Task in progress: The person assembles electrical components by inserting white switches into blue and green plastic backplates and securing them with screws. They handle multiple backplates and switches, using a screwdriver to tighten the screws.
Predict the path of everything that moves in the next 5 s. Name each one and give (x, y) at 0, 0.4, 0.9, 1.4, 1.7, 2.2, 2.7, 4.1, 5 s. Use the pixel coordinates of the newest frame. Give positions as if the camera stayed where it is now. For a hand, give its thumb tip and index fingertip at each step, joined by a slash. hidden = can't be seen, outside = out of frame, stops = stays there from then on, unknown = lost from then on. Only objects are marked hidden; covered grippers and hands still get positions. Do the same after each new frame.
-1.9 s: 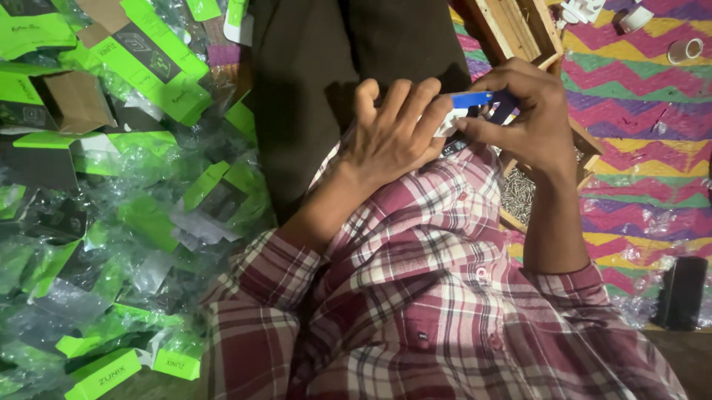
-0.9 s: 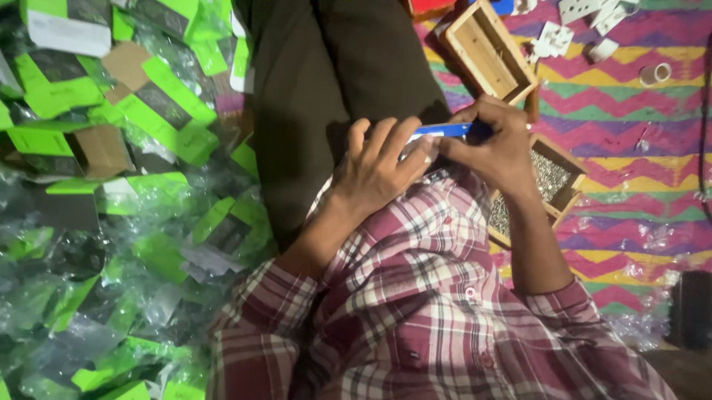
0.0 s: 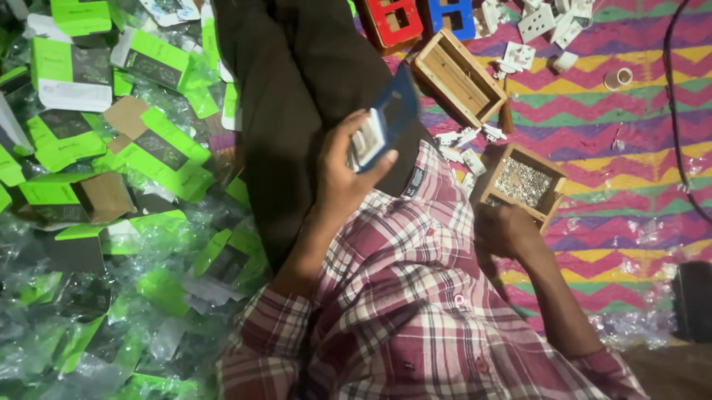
blue plastic backplate with white switches: (382, 122) (372, 134) (381, 137) (367, 138) (368, 138) (368, 136) (377, 135) (370, 139) (363, 137)
left hand: (391, 153)/(365, 116) (343, 129)/(395, 128) (357, 131)/(407, 142) (343, 133)/(391, 140) (347, 127)/(392, 135) (344, 124)/(391, 137) (354, 125)/(396, 137) (349, 128)/(391, 140) (331, 128)/(385, 135)
right hand: (479, 228)/(483, 224) (508, 190)/(510, 182) (499, 158)/(491, 162) (526, 170)/(527, 159) (488, 168)/(491, 164) (457, 153)/(453, 155) (403, 129)/(397, 132) (386, 140)/(389, 130) (442, 137)/(400, 112)

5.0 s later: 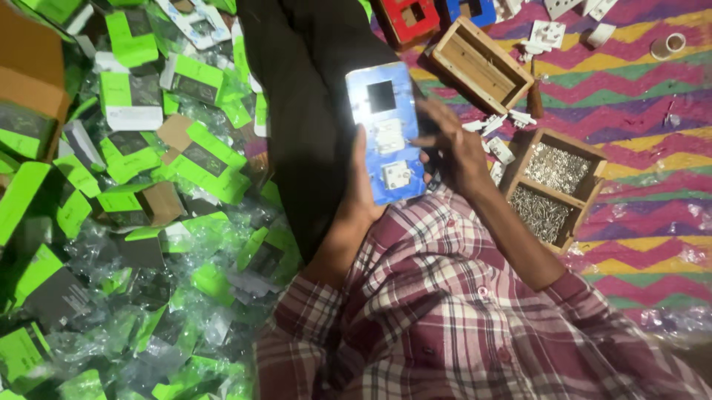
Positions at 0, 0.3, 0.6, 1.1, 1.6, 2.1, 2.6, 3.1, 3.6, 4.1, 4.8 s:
blue plastic backplate with white switches: (385, 133) (377, 131) (396, 117) (423, 148) (425, 147) (427, 149) (428, 149) (428, 146) (423, 145) (406, 134) (409, 135)
left hand: (354, 127)/(407, 130) (347, 131)/(392, 125) (414, 152)/(381, 105) (426, 170)/(412, 130) (428, 166)/(415, 127) (429, 169)/(420, 129) (434, 174)/(423, 129) (433, 187)/(424, 129) (424, 187)/(429, 140) (416, 164)/(409, 127) (416, 166)/(411, 127)
right hand: (463, 127)/(422, 105) (445, 173)/(417, 141) (533, 213)/(527, 202) (545, 208)/(541, 197) (504, 204)/(496, 205) (524, 183)/(521, 180) (447, 168)/(446, 160) (438, 180)/(434, 164) (435, 174)/(434, 162) (427, 142)/(433, 123) (426, 145)/(421, 126)

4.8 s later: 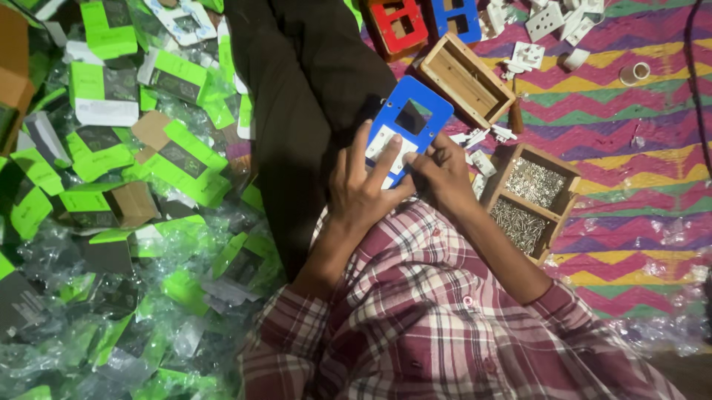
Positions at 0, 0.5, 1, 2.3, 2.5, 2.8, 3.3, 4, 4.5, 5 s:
right hand: (411, 155)/(407, 136) (414, 147)/(409, 136) (414, 152)/(411, 139) (430, 136)/(428, 141) (430, 140)/(438, 152) (414, 143)/(419, 145) (411, 163)/(413, 150) (409, 170)/(412, 160) (485, 155)/(484, 160) (510, 236)/(505, 229)

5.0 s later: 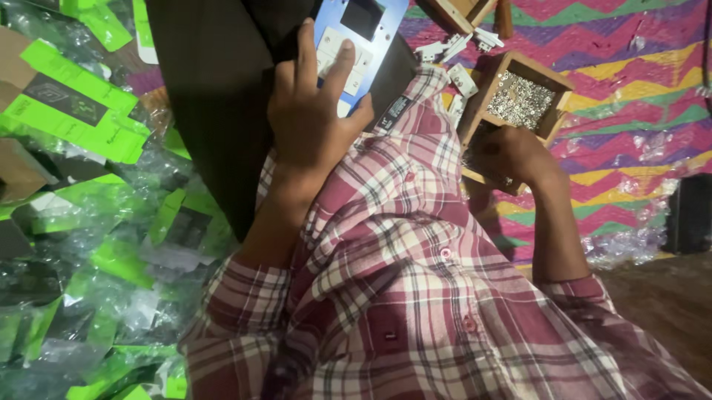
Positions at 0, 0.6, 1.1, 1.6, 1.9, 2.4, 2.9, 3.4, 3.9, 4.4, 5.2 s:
blue plastic backplate with white switches: (347, 58) (358, 52) (367, 53) (369, 57) (376, 59) (378, 43) (352, 38) (371, 57) (390, 43) stops
left hand: (361, 96)/(348, 46) (369, 92)/(360, 45) (373, 91)/(363, 31) (372, 97)/(363, 38) (370, 96)/(370, 45) (375, 98)/(395, 47) (370, 82)/(354, 36) (364, 89)/(369, 41) (384, 95)/(380, 44) (383, 90)/(380, 42) (379, 87)/(376, 42)
right hand: (485, 160)/(480, 153) (479, 99)/(476, 92) (403, 66)/(405, 60) (384, 73)/(392, 64) (391, 77)/(396, 45) (395, 61)/(398, 54) (504, 97)/(509, 82) (522, 59)/(525, 58) (398, 46)/(405, 42) (394, 34)/(405, 39) (392, 48)/(397, 37)

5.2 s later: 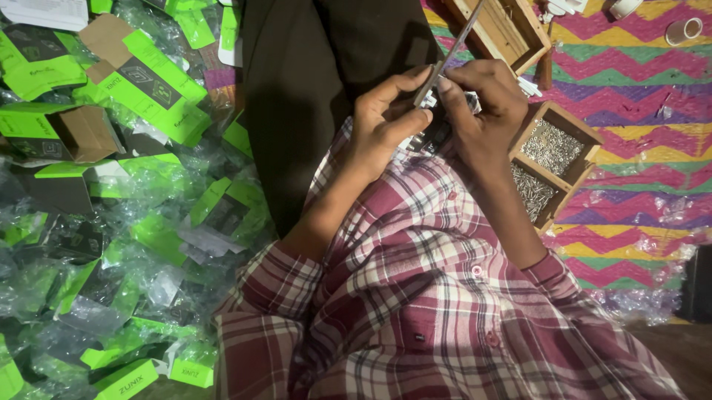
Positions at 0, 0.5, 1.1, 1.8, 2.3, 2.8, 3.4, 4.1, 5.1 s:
blue plastic backplate with white switches: (438, 76) (444, 87) (445, 87) (422, 77) (420, 93) (429, 99) (441, 103) (421, 104) (395, 104)
white electrical socket: (567, 4) (567, 4) (567, 4) (567, 4) (567, 4) outside (555, 65) (457, 86) (437, 95)
left hand: (425, 115)/(429, 76) (433, 121)/(438, 81) (433, 123)/(440, 89) (416, 123)/(421, 79) (418, 134)/(419, 96) (412, 143)/(436, 72) (420, 144)/(464, 83) (406, 136)/(453, 90) (421, 125)/(412, 79)
right hand: (444, 82)/(450, 74) (464, 70)/(461, 73) (460, 78)/(460, 78) (439, 84)/(442, 79) (444, 83)/(443, 93) (525, 18)/outside (546, 56)/(537, 48) (456, 83)/(466, 55) (533, 153)/(540, 144)

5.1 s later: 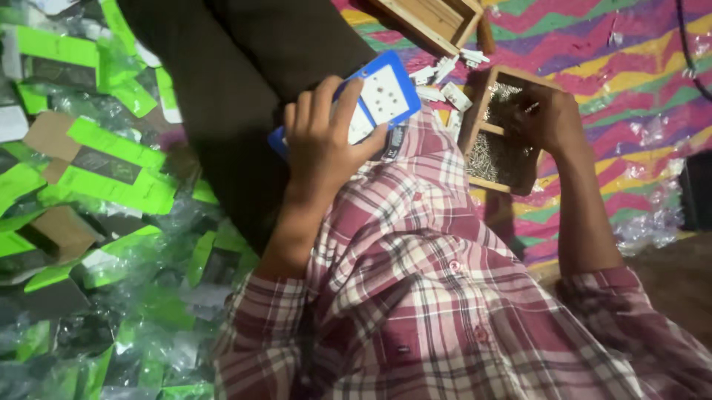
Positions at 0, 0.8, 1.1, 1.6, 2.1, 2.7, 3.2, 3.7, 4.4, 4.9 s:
blue plastic backplate with white switches: (348, 113) (351, 108) (354, 108) (355, 104) (358, 104) (358, 101) (354, 108) (377, 98) (372, 97) (381, 96)
white electrical socket: (384, 96) (388, 92) (389, 91) (391, 90) (394, 89) (395, 90) (391, 91) (375, 52) (372, 54) (381, 53)
left hand: (380, 124)/(357, 85) (389, 119)/(364, 81) (390, 117)/(366, 80) (391, 116)/(368, 80) (395, 115)/(371, 78) (399, 117)/(376, 73) (395, 126)/(382, 69) (352, 84)/(389, 58) (354, 87)/(406, 76) (363, 85)/(403, 84)
right hand: (501, 113)/(506, 103) (501, 111)/(507, 113) (451, 111)/(449, 106) (442, 92)/(439, 86) (438, 73)/(435, 63) (394, 74)/(398, 55) (501, 80)/(501, 72) (493, 121)/(499, 108) (482, 58)/(480, 62) (413, 50)/(414, 57)

